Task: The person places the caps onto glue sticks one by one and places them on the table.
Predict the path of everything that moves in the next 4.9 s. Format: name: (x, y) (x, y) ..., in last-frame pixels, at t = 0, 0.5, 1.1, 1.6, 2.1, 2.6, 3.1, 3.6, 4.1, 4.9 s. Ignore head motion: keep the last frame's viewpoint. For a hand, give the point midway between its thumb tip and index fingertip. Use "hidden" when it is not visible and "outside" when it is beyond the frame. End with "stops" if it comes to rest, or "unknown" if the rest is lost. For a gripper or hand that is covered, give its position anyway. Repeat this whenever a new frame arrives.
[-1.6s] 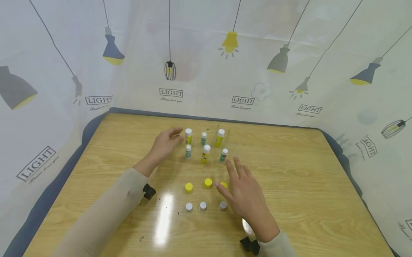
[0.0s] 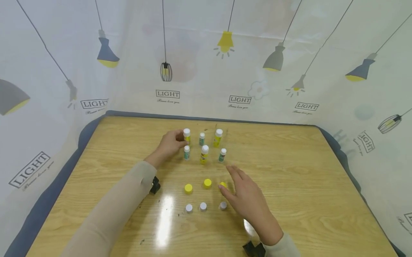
yellow glue stick: (187, 137) (186, 136) (180, 138) (177, 141) (183, 148) (188, 154) (188, 157) (188, 160) (190, 161) (190, 166)
yellow cap: (223, 186) (223, 186) (223, 186) (223, 186) (223, 186) (223, 186) (221, 185) (222, 184) (224, 175) (220, 165)
left hand: (190, 138) (189, 137) (183, 139) (181, 142) (186, 148) (192, 156) (191, 160) (191, 162) (193, 163) (193, 166)
right hand: (223, 174) (224, 174) (224, 177) (222, 177) (220, 181) (219, 183) (220, 183) (222, 181) (223, 174) (221, 164)

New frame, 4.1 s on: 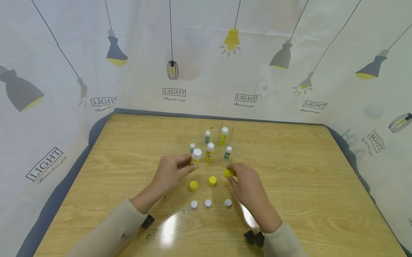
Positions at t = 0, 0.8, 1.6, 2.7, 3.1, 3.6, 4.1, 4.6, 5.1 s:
yellow glue stick: (196, 158) (196, 164) (201, 165) (201, 166) stops
yellow cap: (229, 173) (226, 163) (220, 164) (215, 167) stops
right hand: (228, 172) (226, 162) (220, 163) (216, 165) stops

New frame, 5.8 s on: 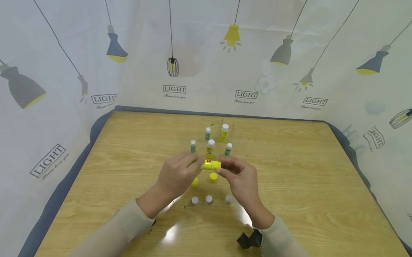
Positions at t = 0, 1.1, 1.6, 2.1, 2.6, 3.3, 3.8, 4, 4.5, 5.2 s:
yellow glue stick: (206, 164) (211, 165) (227, 161) (247, 156) (270, 150) (296, 145) (299, 144) stops
yellow cap: (217, 165) (225, 164) (241, 158) (258, 153) (280, 145) (304, 137) (305, 136) (305, 135) (308, 135) (308, 137)
right hand: (217, 163) (222, 161) (239, 157) (254, 151) (275, 143) (298, 136) (300, 135) (300, 134) (300, 134) (285, 139)

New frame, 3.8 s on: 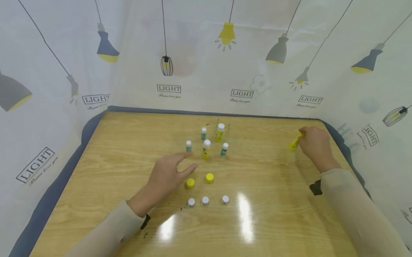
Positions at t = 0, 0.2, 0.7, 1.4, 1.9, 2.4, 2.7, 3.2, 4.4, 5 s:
left hand: (197, 159) (196, 157) (199, 155) (201, 153) (202, 153) (203, 153) (204, 152) (205, 151) (211, 148) (211, 150)
right hand: (296, 134) (296, 133) (296, 133) (281, 139) (265, 148) (257, 156) (254, 159) (250, 165) (256, 166) (256, 167)

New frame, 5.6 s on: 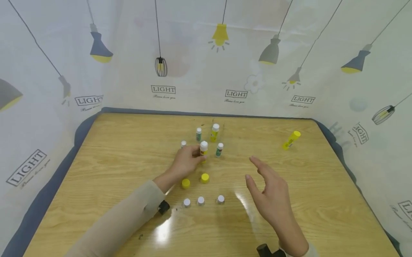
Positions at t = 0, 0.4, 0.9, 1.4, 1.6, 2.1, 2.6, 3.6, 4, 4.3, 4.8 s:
yellow glue stick: (203, 151) (204, 152) (198, 151) (194, 154) (192, 155) (188, 155) (185, 157) (184, 157) (183, 159) (183, 161) (184, 162)
yellow cap: (205, 178) (205, 178) (205, 178) (205, 178) (205, 178) (205, 178) (205, 178) (204, 178) (203, 177) (202, 176) (206, 168)
left hand: (208, 153) (209, 154) (203, 154) (199, 158) (197, 157) (194, 157) (191, 158) (189, 159) stops
right hand: (247, 165) (242, 164) (239, 162) (234, 161) (230, 161) (220, 164) (207, 170) (202, 176) (201, 175) (200, 174) (205, 167)

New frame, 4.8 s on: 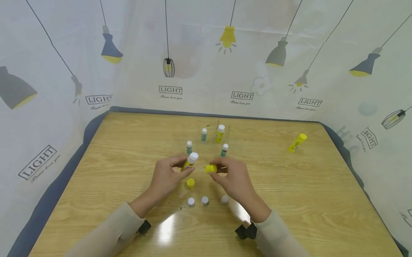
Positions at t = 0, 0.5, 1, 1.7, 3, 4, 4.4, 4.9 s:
yellow glue stick: (190, 162) (192, 165) (195, 166) (197, 166) (199, 166) (201, 167) (203, 167) (205, 168)

